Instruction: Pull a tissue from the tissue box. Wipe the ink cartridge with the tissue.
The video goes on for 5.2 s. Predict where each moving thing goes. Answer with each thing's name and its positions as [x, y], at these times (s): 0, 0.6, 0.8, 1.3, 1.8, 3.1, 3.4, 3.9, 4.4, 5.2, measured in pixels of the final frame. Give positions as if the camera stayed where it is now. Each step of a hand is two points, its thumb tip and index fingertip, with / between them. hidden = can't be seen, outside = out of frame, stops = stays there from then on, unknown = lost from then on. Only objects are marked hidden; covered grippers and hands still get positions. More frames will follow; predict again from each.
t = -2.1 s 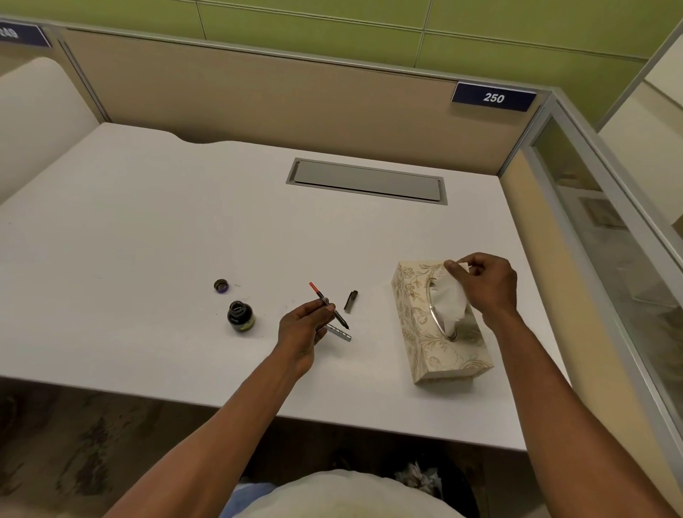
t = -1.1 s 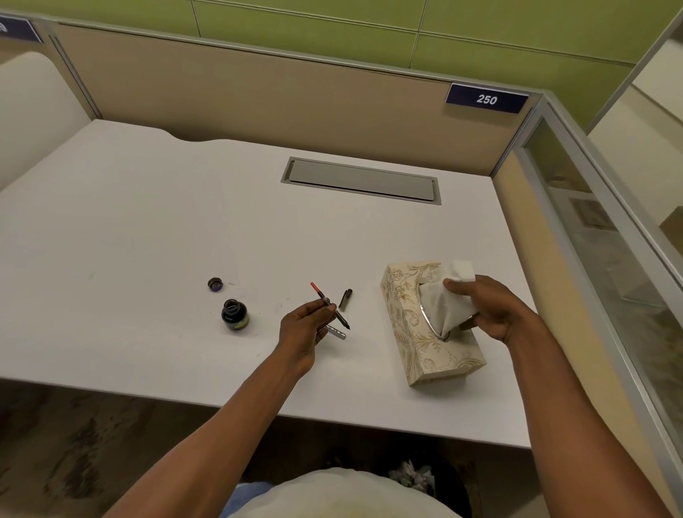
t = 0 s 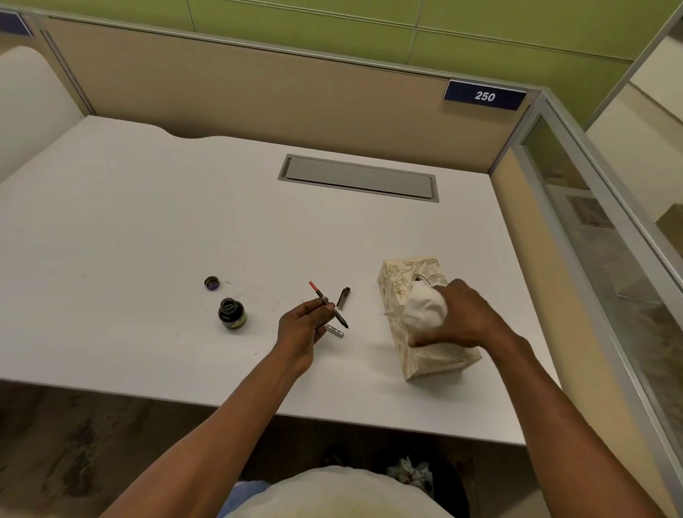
white tissue: [423, 307] [433, 291] [462, 266] [427, 300] [428, 312] [444, 285] [402, 278] [344, 294] [322, 305] [322, 315]
red-tipped ink cartridge with nib: [329, 304] [329, 303] [328, 303] [328, 302] [324, 300] [319, 300] [306, 297] [292, 289] [278, 294] [263, 284]
left hand: [333, 309]/[330, 301] [333, 307]/[331, 299] [331, 307]/[329, 299] [332, 306]/[329, 298] [328, 304]/[325, 297] [324, 305]/[320, 297] [311, 301]/[307, 293] [295, 294]/[292, 285] [284, 299]/[280, 291] [270, 290]/[263, 282]
right hand: [407, 342]/[422, 303] [437, 278]/[426, 278] [469, 249]/[457, 256] [416, 314]/[426, 298] [423, 314]/[425, 310] [468, 265]/[460, 264] [422, 260]/[421, 259] [346, 284]/[352, 284] [346, 279]/[313, 291] [324, 312]/[325, 304]

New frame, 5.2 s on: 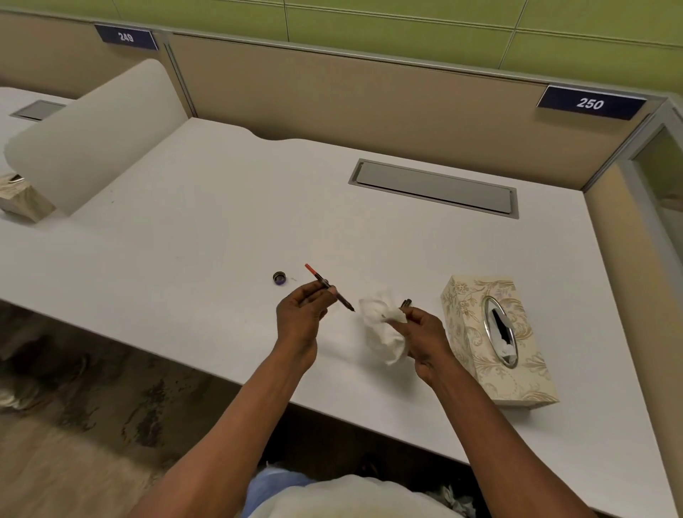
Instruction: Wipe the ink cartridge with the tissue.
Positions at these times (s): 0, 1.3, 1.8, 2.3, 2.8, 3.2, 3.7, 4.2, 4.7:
white tissue: [382, 326] [368, 334] [380, 335] [366, 330] [363, 335] [364, 339] [380, 323] [373, 330] [371, 341]
red-tipped ink cartridge with nib: [330, 287] [341, 300] [330, 292] [341, 306] [345, 304] [344, 304] [338, 302] [341, 303] [346, 304]
left hand: [336, 294]/[329, 285] [354, 315]/[346, 307] [336, 297]/[328, 290] [347, 309]/[339, 306] [353, 313]/[345, 307] [350, 311]/[342, 305] [346, 308]/[337, 301] [348, 306]/[339, 301] [356, 314]/[346, 307]
right hand: [385, 323]/[387, 315] [370, 341]/[364, 321] [376, 333]/[382, 319] [370, 322]/[368, 312] [364, 332]/[365, 317] [365, 334]/[367, 331] [381, 319]/[382, 310] [388, 310]/[374, 318] [362, 334]/[366, 324]

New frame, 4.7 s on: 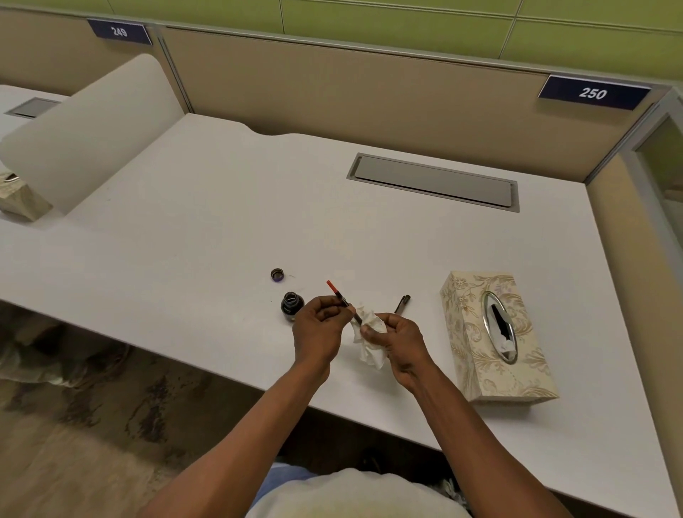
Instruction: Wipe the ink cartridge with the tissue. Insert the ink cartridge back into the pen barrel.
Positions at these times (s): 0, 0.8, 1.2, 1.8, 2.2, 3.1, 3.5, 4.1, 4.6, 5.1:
white tissue: [369, 337] [371, 330] [357, 344] [340, 362] [335, 371] [341, 367] [344, 360] [348, 364] [352, 360] [357, 364]
red-tipped ink cartridge with nib: [344, 301] [342, 310] [337, 313] [336, 323] [333, 328] [338, 326] [345, 318] [354, 322] [358, 328] [366, 334]
silver pen barrel: hidden hidden hidden [383, 333] [383, 333] [384, 304] [366, 277] [344, 274] [349, 285] [353, 290]
left hand: [353, 311]/[344, 304] [346, 308]/[346, 309] [339, 308]/[337, 311] [343, 321]/[337, 323] [342, 326]/[337, 330] [345, 326]/[341, 330] [354, 317]/[345, 320] [363, 316]/[353, 320] [363, 311]/[356, 317] [369, 316]/[368, 327]
right hand: [360, 331]/[364, 321] [370, 314]/[370, 316] [361, 330]/[351, 324] [341, 354]/[354, 338] [340, 360]/[347, 343] [385, 312]/[389, 305] [367, 272]/[359, 269] [343, 267]/[338, 265] [345, 278]/[343, 279] [348, 284]/[348, 277]

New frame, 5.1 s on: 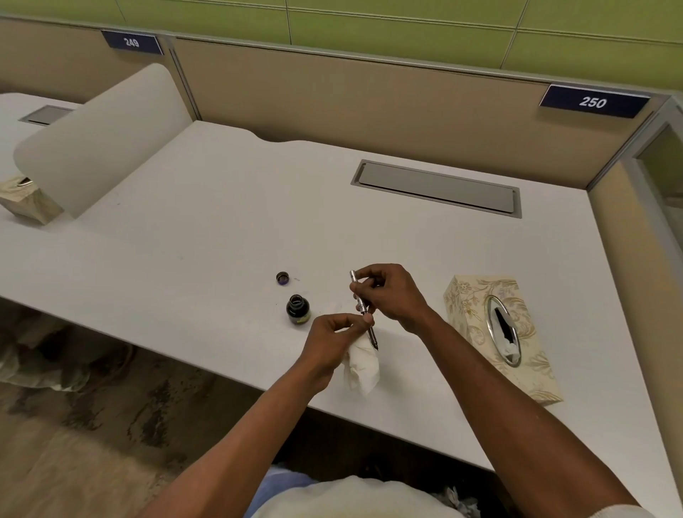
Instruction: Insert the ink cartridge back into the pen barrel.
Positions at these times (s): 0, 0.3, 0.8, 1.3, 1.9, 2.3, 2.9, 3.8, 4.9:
left hand: [374, 317]/[373, 329] [369, 323]/[377, 325] [368, 322]/[378, 329] [369, 327]/[380, 330] [371, 329]/[381, 333] [368, 329]/[378, 333] [368, 328]/[380, 333] [367, 331]/[381, 333] [371, 324]/[383, 329]
right hand: [353, 286]/[353, 280] [356, 286]/[359, 261] [368, 297]/[361, 275] [368, 298]/[360, 274] [362, 301]/[359, 277] [360, 307]/[357, 280] [361, 303]/[355, 280] [361, 304]/[362, 279] [369, 293]/[361, 270]

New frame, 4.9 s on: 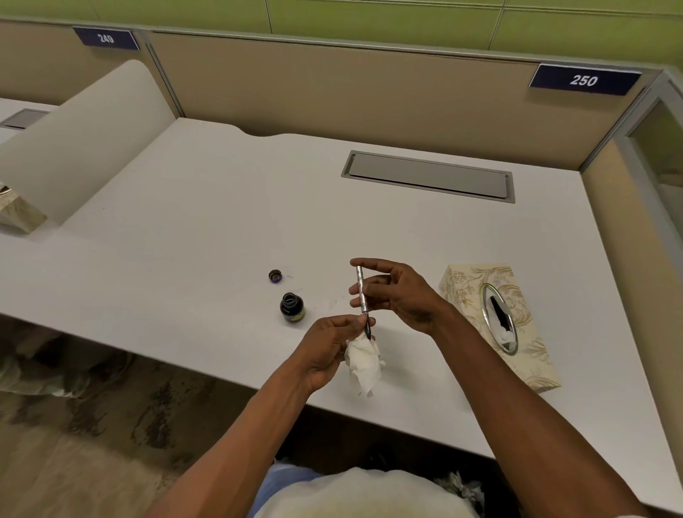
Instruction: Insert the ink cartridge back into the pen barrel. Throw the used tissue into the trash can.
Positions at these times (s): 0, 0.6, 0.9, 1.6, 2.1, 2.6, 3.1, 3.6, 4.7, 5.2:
white tissue: [364, 363] [365, 366] [365, 364] [358, 358] [342, 341] [337, 344] [335, 332] [334, 333] [365, 360] [373, 373]
red-tipped ink cartridge with nib: [368, 330] [368, 332] [367, 331] [364, 312] [374, 275] [374, 297] [373, 298] [375, 301] [364, 303] [364, 303]
silver pen barrel: [362, 289] [361, 290] [361, 289] [377, 279] [394, 294] [381, 325] [375, 322] [375, 325] [365, 329] [365, 329]
left hand: [365, 319]/[378, 324] [363, 323]/[375, 326] [363, 322]/[374, 326] [343, 309]/[359, 322] [326, 335]/[328, 330] [321, 343]/[321, 342] [320, 340]/[318, 340] [320, 342]/[320, 341] [348, 354]/[351, 355] [360, 367]/[361, 367]
right hand: [362, 288]/[353, 265] [357, 296]/[355, 269] [360, 292]/[357, 269] [373, 282]/[384, 261] [394, 295]/[397, 295] [382, 326]/[379, 322] [372, 321]/[376, 319] [369, 323]/[376, 325] [359, 357]/[362, 344] [359, 373]/[375, 353]

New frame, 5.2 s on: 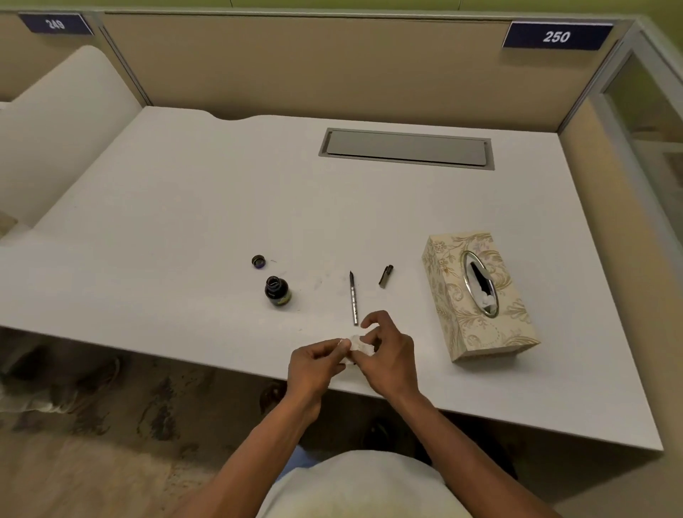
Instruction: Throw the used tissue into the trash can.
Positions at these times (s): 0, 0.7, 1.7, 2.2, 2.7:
white tissue: [360, 346] [358, 368] [404, 502] outside outside
left hand: [346, 341]/[348, 342] [342, 355]/[352, 352] outside/[410, 494] outside outside/[526, 501]
right hand: [346, 347]/[360, 327] [351, 366]/[358, 355] [398, 502]/[406, 499] outside outside

